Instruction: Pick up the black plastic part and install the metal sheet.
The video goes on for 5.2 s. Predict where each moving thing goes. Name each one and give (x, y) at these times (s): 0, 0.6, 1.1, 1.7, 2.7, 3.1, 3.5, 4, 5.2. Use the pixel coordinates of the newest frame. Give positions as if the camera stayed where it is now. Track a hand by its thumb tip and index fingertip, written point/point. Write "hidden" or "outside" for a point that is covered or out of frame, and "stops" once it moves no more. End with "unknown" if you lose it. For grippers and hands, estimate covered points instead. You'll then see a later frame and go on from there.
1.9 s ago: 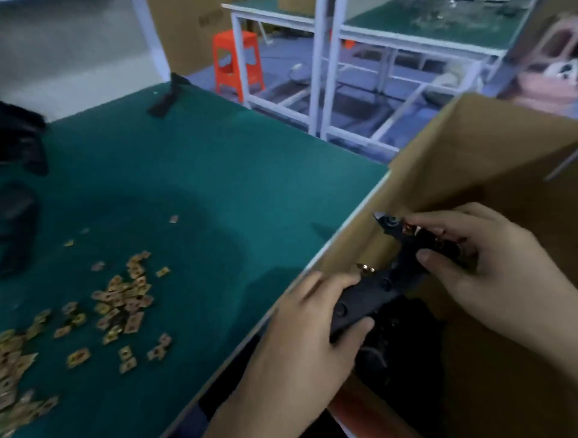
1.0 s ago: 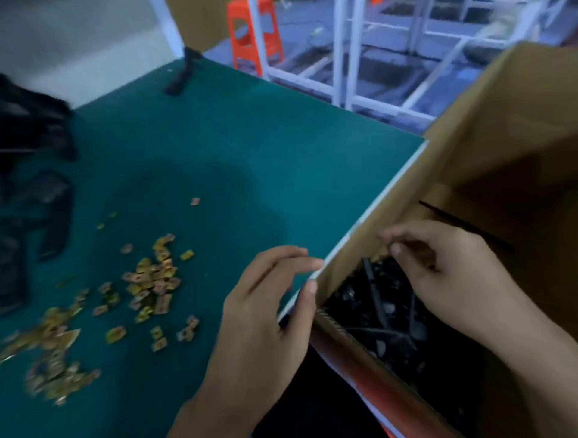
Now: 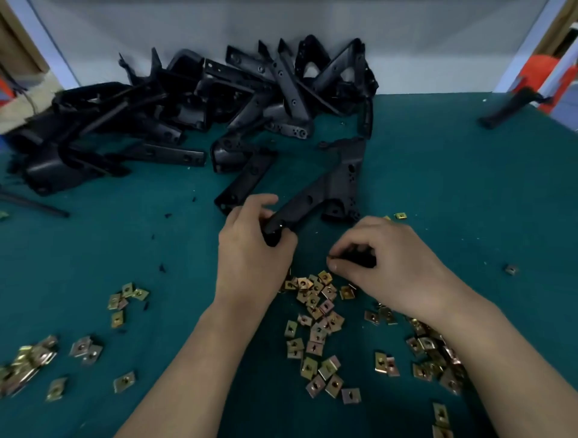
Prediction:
black angled plastic bracket: (316, 192) (304, 178) (303, 181) (297, 184) (318, 219) (286, 252) (283, 262) (287, 261) (269, 242)
small brass metal clip: hidden hidden (335, 256) (325, 247) hidden hidden (341, 232) (332, 235) (353, 253)
left hand: (287, 230)/(277, 200) (240, 194)/(234, 187) (225, 189)/(225, 181) (216, 187)/(216, 180) (302, 259)/(318, 206) (300, 232)/(308, 233) (305, 246)/(321, 219) (312, 242)/(327, 218) (287, 222)/(302, 193)
right hand: (326, 261)/(328, 261) (339, 259)/(336, 260) (337, 254)/(333, 255) (334, 258)/(327, 238) (361, 231)/(339, 205) (341, 257)/(328, 233) (350, 241)/(345, 211) (345, 236)/(329, 208) (354, 285)/(353, 286)

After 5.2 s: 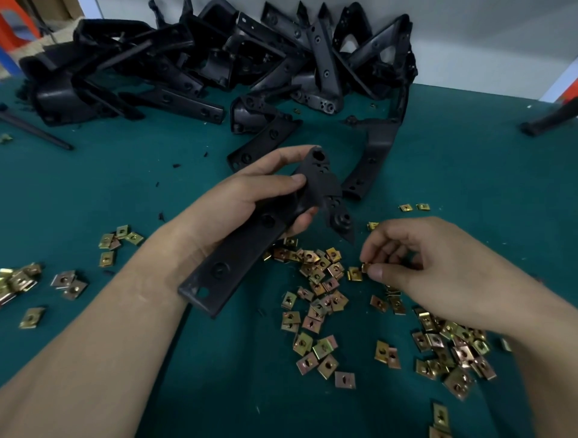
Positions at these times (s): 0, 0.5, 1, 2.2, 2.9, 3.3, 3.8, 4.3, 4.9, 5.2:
black angled plastic bracket: (278, 210) (282, 214) (280, 210) (286, 222) (291, 236) (292, 237) (294, 239) (293, 246) (270, 207) (279, 221)
small brass metal clip: hidden hidden hidden (375, 253) (362, 201) (365, 200) (365, 200) (353, 212) (313, 155) (329, 174)
left hand: (304, 184)/(325, 156) (309, 188)/(329, 164) (307, 184)/(328, 157) (313, 195)/(338, 170) (330, 216)/(352, 182) (331, 216)/(355, 179) (332, 218)/(355, 180) (335, 229)/(354, 194) (300, 177)/(313, 144) (313, 192)/(331, 159)
right hand: (364, 268)/(363, 268) (368, 231)/(365, 229) (368, 330)/(354, 283) (356, 271)/(367, 266) (384, 207)/(362, 192) (377, 191)/(365, 213) (377, 189)/(371, 219) (361, 197)/(371, 237) (351, 306)/(350, 290) (357, 250)/(343, 242)

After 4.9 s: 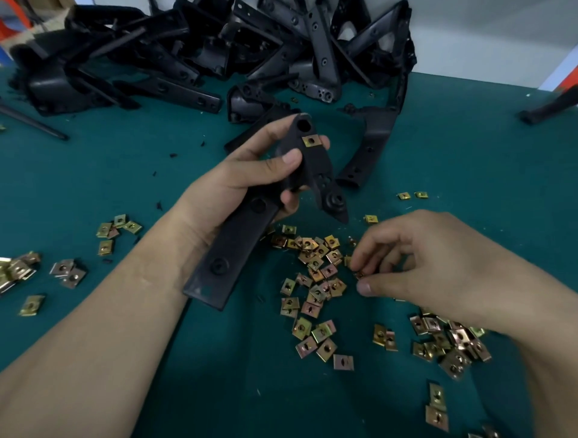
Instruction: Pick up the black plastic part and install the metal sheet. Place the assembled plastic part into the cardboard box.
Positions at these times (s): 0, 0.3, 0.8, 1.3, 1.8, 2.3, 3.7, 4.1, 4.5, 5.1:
black angled plastic bracket: (268, 194) (278, 208) (276, 206) (275, 202) (277, 211) (281, 197) outside hidden hidden hidden
black angled plastic bracket: (268, 117) (268, 117) (268, 117) (268, 117) (268, 117) (268, 117) (268, 117) (268, 117) (268, 117) (281, 128)
small brass metal clip: (312, 141) (327, 159) (323, 156) (322, 152) (324, 161) (324, 147) hidden hidden hidden hidden
small brass metal clip: hidden (356, 229) (357, 195) (347, 192) (338, 203) (343, 185) hidden hidden hidden hidden
left hand: (298, 163)/(312, 130) (311, 178)/(329, 144) (309, 178)/(324, 140) (306, 171)/(321, 136) (308, 182)/(321, 142) (314, 168)/(317, 127) outside unknown
right hand: (350, 291)/(349, 275) (356, 235)/(341, 227) (368, 217)/(354, 184) (364, 196)/(356, 182) (350, 205)/(341, 186) (324, 197)/(341, 179) unknown

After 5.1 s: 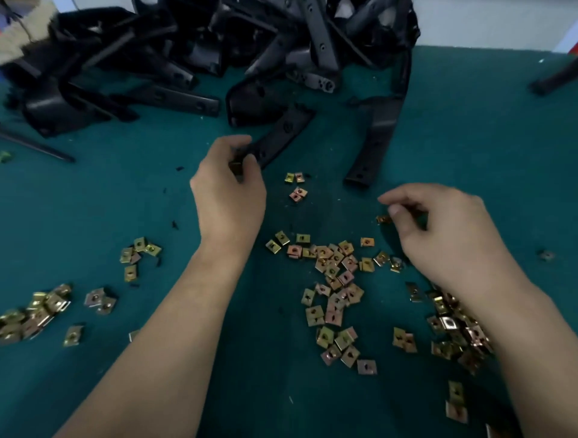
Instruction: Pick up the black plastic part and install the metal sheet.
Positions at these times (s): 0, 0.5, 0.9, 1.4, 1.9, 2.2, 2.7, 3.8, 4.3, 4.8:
black angled plastic bracket: (284, 129) (375, 156) (346, 188) (276, 230) (287, 241) (292, 249) (294, 246) (301, 251) (299, 248) (298, 246)
small brass metal clip: hidden hidden hidden hidden (380, 292) (377, 228) (364, 210) (366, 209) (363, 215) (361, 217)
small brass metal clip: hidden hidden hidden hidden hidden (388, 241) (373, 220) (378, 220) (376, 237) (378, 249)
left hand: (247, 153)/(246, 135) (291, 169)/(312, 160) (272, 165)/(297, 130) (313, 185)/(324, 181) (327, 201)/(339, 195) (333, 212)/(349, 198) (336, 215)/(353, 195) (343, 217)/(351, 199) (337, 217)/(349, 201) (343, 215)/(344, 200)
right hand: (395, 208)/(375, 200) (480, 127)/(419, 145) (414, 199)/(398, 187) (393, 367)/(380, 315) (367, 315)/(378, 293) (394, 233)/(370, 214) (374, 210)/(370, 198) (379, 210)/(367, 201) (382, 224)/(364, 209) (383, 238)/(360, 211)

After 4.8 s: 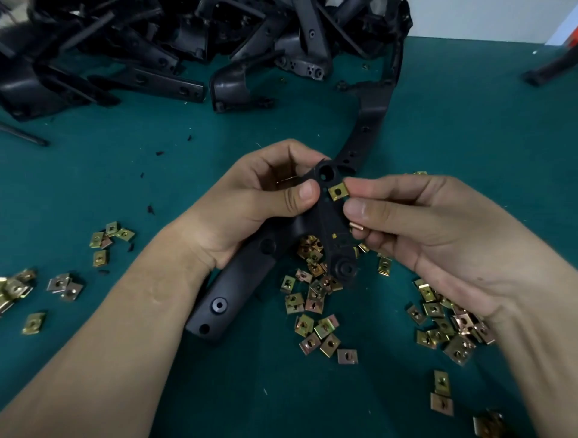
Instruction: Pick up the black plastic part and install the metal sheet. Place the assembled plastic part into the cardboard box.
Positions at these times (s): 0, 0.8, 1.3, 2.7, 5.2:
black angled plastic bracket: (281, 233) (282, 244) (269, 221) (265, 216) outside
small brass metal clip: (339, 191) (344, 210) (321, 174) (311, 168) hidden
small brass metal clip: (357, 226) (350, 232) (366, 209) (340, 201) hidden
left hand: (323, 194)/(325, 179) (328, 213)/(326, 191) (303, 174)/(308, 158) (299, 163)/(302, 147) outside
right hand: (361, 212)/(339, 187) (357, 221)/(339, 219) (381, 202)/(345, 175) (356, 206)/(343, 197) (356, 203)/(352, 184)

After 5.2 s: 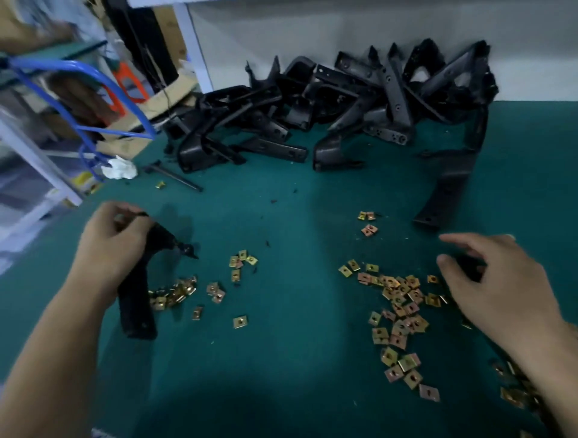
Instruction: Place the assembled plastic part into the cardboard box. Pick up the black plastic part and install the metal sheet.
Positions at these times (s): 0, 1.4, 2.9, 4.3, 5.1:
black angled plastic bracket: (140, 257) (233, 250) stops
black angled plastic bracket: (451, 183) (505, 227) (364, 213) (379, 222) (377, 222)
left hand: (154, 215)/(146, 211) (481, 240)/(495, 203) (406, 216)/(393, 209) (419, 230)/(410, 221) (417, 229)/(405, 219)
right hand: (438, 257)/(434, 240) (518, 214)/(553, 191) (477, 335)/(467, 304) (463, 237)/(453, 224) (462, 238)/(452, 226)

